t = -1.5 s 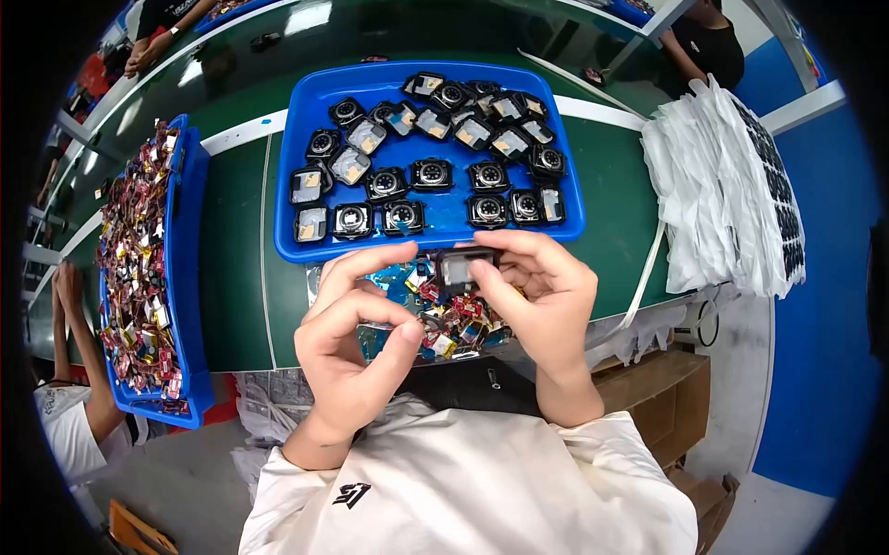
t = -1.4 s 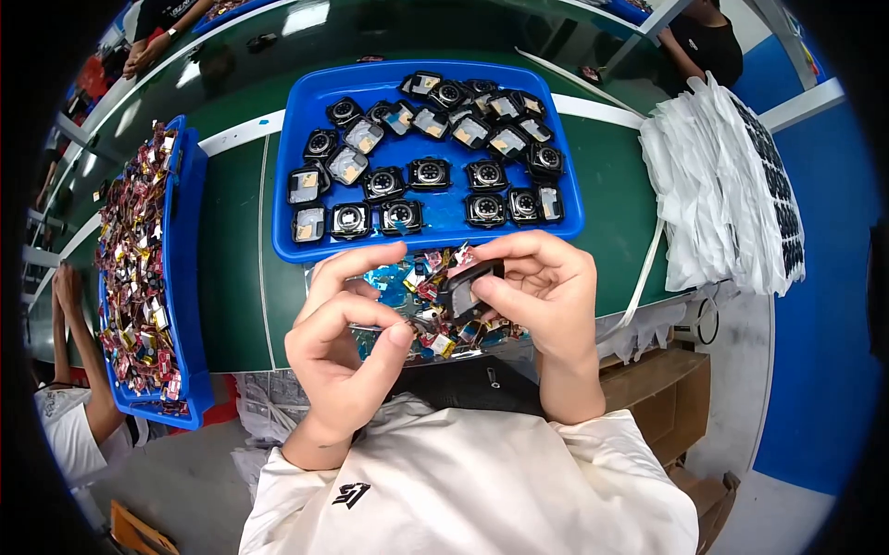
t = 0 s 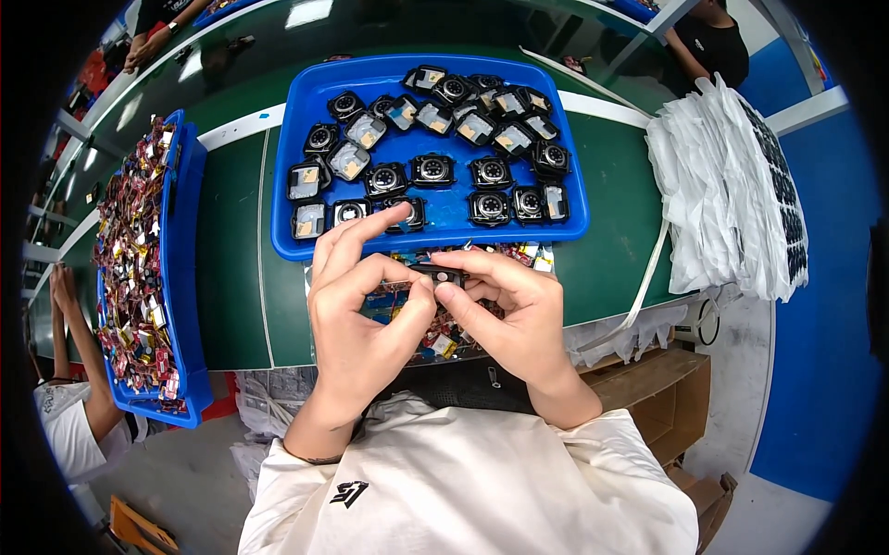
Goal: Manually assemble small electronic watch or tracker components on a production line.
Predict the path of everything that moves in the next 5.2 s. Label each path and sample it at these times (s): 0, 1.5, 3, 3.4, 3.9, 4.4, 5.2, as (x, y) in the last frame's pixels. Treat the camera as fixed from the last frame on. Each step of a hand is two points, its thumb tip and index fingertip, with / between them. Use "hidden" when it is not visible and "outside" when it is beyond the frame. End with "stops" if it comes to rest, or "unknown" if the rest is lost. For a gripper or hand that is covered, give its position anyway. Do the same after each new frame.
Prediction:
black smartwatch case: (439, 275) (455, 303) (628, 69) stops
red circuit board with battery and speaker: (400, 287) (417, 300) (625, 60) stops
long white paper strip: (593, 85) (593, 85) (593, 85) (602, 82) (646, 153) (641, 142) (633, 125)
left hand: (417, 286)/(410, 283) (430, 310)/(404, 299) (284, 283)/(290, 279) (289, 281)/(296, 276) (294, 284)/(300, 279) stops
right hand: (444, 289)/(436, 255) (448, 312)/(452, 286) (609, 85)/(633, 82) (600, 92)/(604, 85) (623, 174)/(625, 168) (646, 239)/(657, 227) (537, 257)/(541, 245)

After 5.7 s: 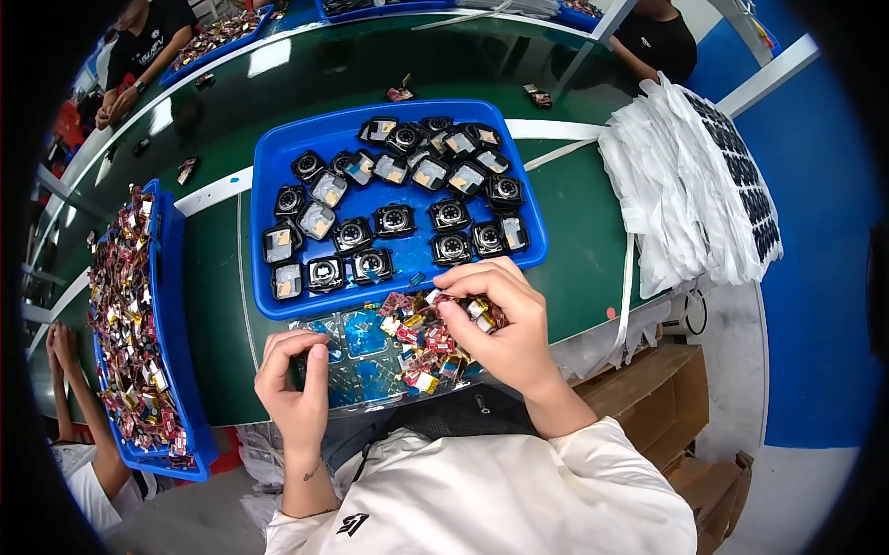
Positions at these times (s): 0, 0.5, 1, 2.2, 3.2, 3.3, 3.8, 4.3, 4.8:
red circuit board with battery and speaker: (439, 300) (454, 369) (433, 354) (440, 361) (446, 366) (446, 368) (444, 368) (443, 376) (450, 380)
left hand: (321, 344)/(320, 339) (439, 389)/(452, 369) (432, 378)/(432, 363) (435, 379)/(423, 363) (434, 383)/(430, 371) (434, 386)/(430, 372) (427, 376)/(427, 365) (429, 380)/(426, 371) (436, 391)/(436, 382)
right hand: (448, 307)/(454, 293) (460, 368)/(441, 325) (449, 360)/(445, 351) (454, 359)/(450, 351) (451, 361)/(453, 351) (450, 363)/(452, 352) (451, 371)/(450, 363) (448, 371)/(450, 365) (458, 387)/(449, 371)

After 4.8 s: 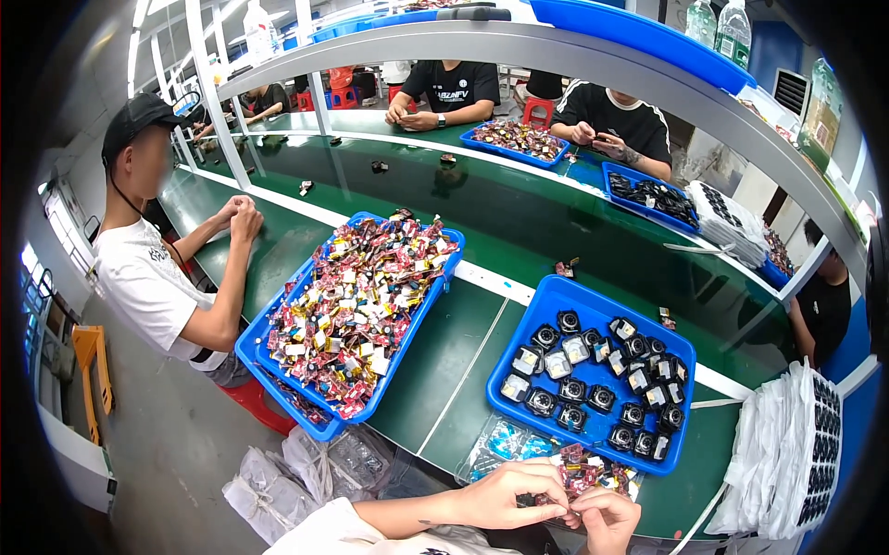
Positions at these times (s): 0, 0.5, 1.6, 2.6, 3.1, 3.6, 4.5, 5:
black smartwatch case: (621, 437) (621, 437) (621, 437) (621, 437) (621, 437) (625, 440) (576, 470) (574, 467)
red circuit board with battery and speaker: (568, 512) (566, 510) (560, 494) (560, 498) (549, 494) (547, 496) (548, 470) (546, 469)
left hand: (560, 512)/(564, 506) (562, 506)/(563, 501) (552, 496)/(557, 490) (553, 494)/(557, 487) (548, 490)/(542, 486) (544, 492)/(542, 488) (556, 471)/(555, 469) (559, 468)/(561, 468)
right hand: (571, 518)/(572, 506) (560, 519)/(574, 504) (562, 499)/(575, 488) (564, 507)/(578, 495) (602, 456)/(620, 422) (600, 455)/(617, 442) (565, 478)/(576, 455) (567, 475)/(578, 455)

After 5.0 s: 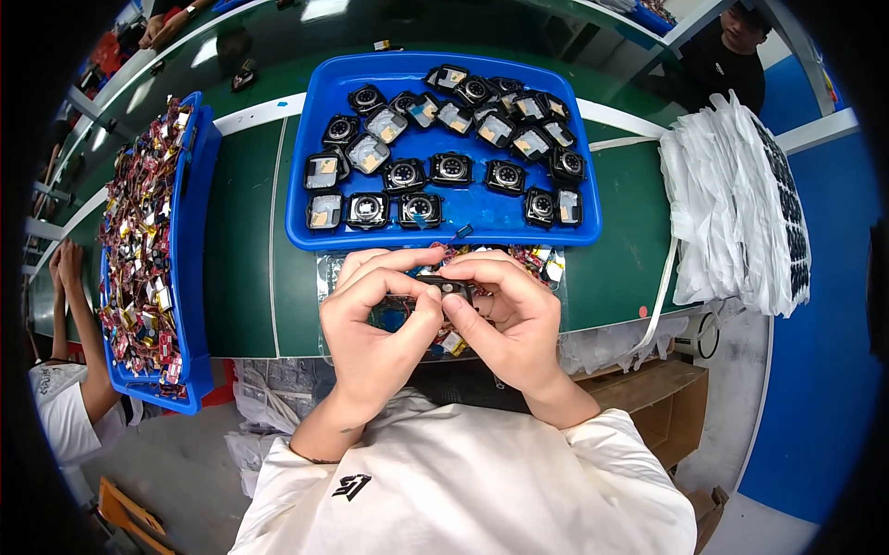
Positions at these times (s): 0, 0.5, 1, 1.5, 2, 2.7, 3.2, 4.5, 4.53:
black smartwatch case: (443, 289) (462, 281) (474, 281) (491, 304) (515, 328) (500, 313) (484, 303) stops
red circuit board with battery and speaker: (414, 302) (454, 305) (446, 309) (449, 332) (457, 334) (449, 326) stops
left hand: (432, 293)/(432, 293) (441, 300)/(442, 288) (445, 311)/(438, 296) (446, 336)/(444, 334) (444, 337)/(442, 323) (442, 328)/(449, 317) (434, 326)/(442, 314) (428, 350)/(444, 321) (428, 349)/(445, 320)
right hand: (447, 300)/(445, 265) (467, 292)/(470, 268) (471, 293)/(482, 258) (460, 333)/(476, 295) (470, 342)/(474, 332) (460, 335)/(458, 318) (467, 332)/(463, 314) (470, 332)/(475, 325) (471, 332)/(476, 326)

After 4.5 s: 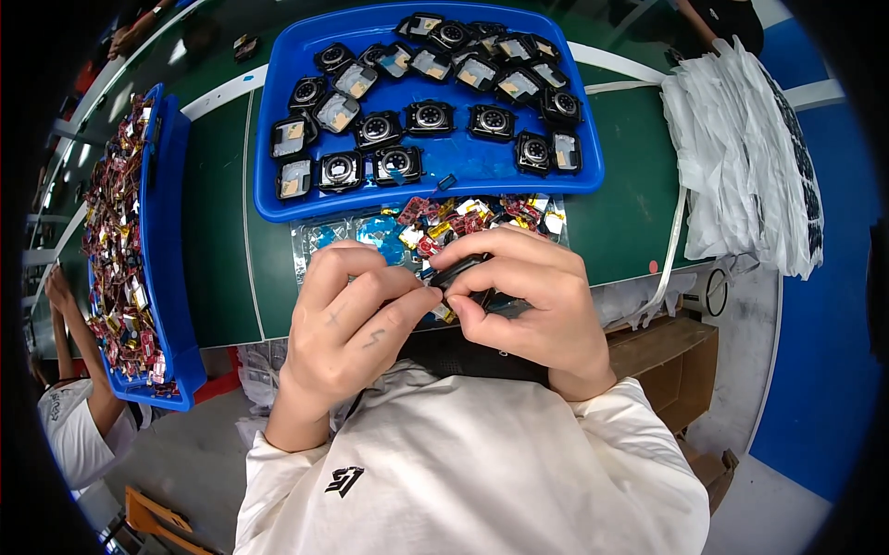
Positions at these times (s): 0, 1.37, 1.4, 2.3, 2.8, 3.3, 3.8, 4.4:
black smartwatch case: (460, 271) (470, 267) (472, 264) (532, 221) (529, 219) hidden hidden (562, 230)
red circuit board with battery and speaker: (436, 296) (440, 307) (440, 303) (361, 264) outside hidden hidden hidden
left hand: (414, 320)/(428, 286) (438, 316)/(426, 306) (437, 315)/(425, 305) (342, 238)/(339, 234) (190, 48)/(191, 28) unknown
right hand: (461, 297)/(466, 290) (455, 305)/(471, 298) (456, 304)/(472, 297) (529, 241)/(523, 228) (523, 222)/(517, 228) (522, 232)/(524, 246) (573, 213)/(558, 226) (521, 226)/(531, 227)

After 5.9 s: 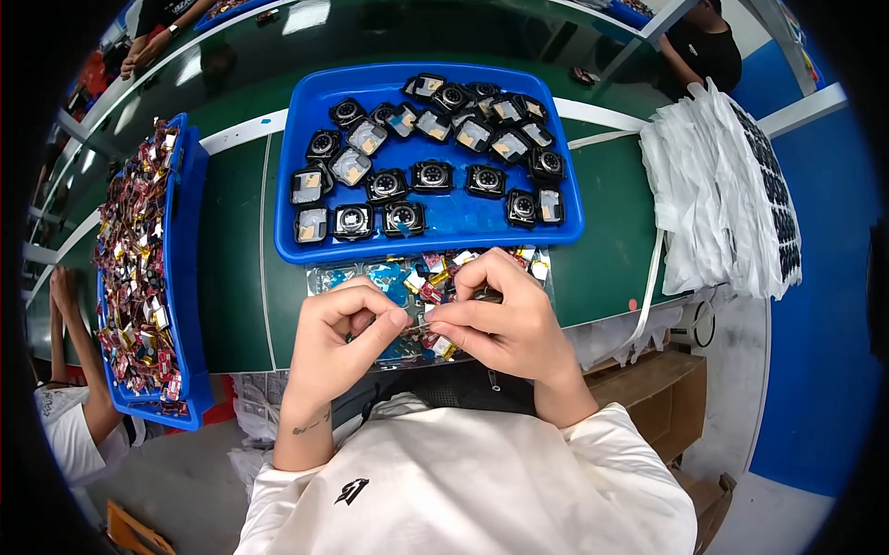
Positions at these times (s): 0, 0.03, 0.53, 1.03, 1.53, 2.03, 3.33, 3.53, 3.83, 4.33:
black smartwatch case: (482, 298) (482, 299) (491, 308) (479, 321) (489, 315) (490, 317) (482, 332) (479, 335) (540, 287) (474, 279)
red circuit board with battery and speaker: (420, 326) (418, 328) (419, 330) (409, 319) (412, 325) (428, 321) (424, 337) (424, 337) (400, 331) (414, 329)
left hand: (406, 320)/(402, 313) (405, 320)/(402, 317) (399, 328)/(394, 329) (414, 328)/(400, 315) (420, 338)/(412, 324) (424, 327)/(418, 320) (426, 338)/(421, 335) (424, 333)/(418, 333) (411, 327)/(407, 326) (432, 330)/(426, 322)
right hand: (440, 328)/(443, 314) (440, 332)/(443, 318) (442, 328)/(443, 315) (435, 333)/(436, 308) (443, 320)/(452, 306) (445, 320)/(453, 310) (441, 339)/(450, 330) (444, 326)/(454, 322) (499, 264)/(515, 247) (470, 290)/(470, 235)

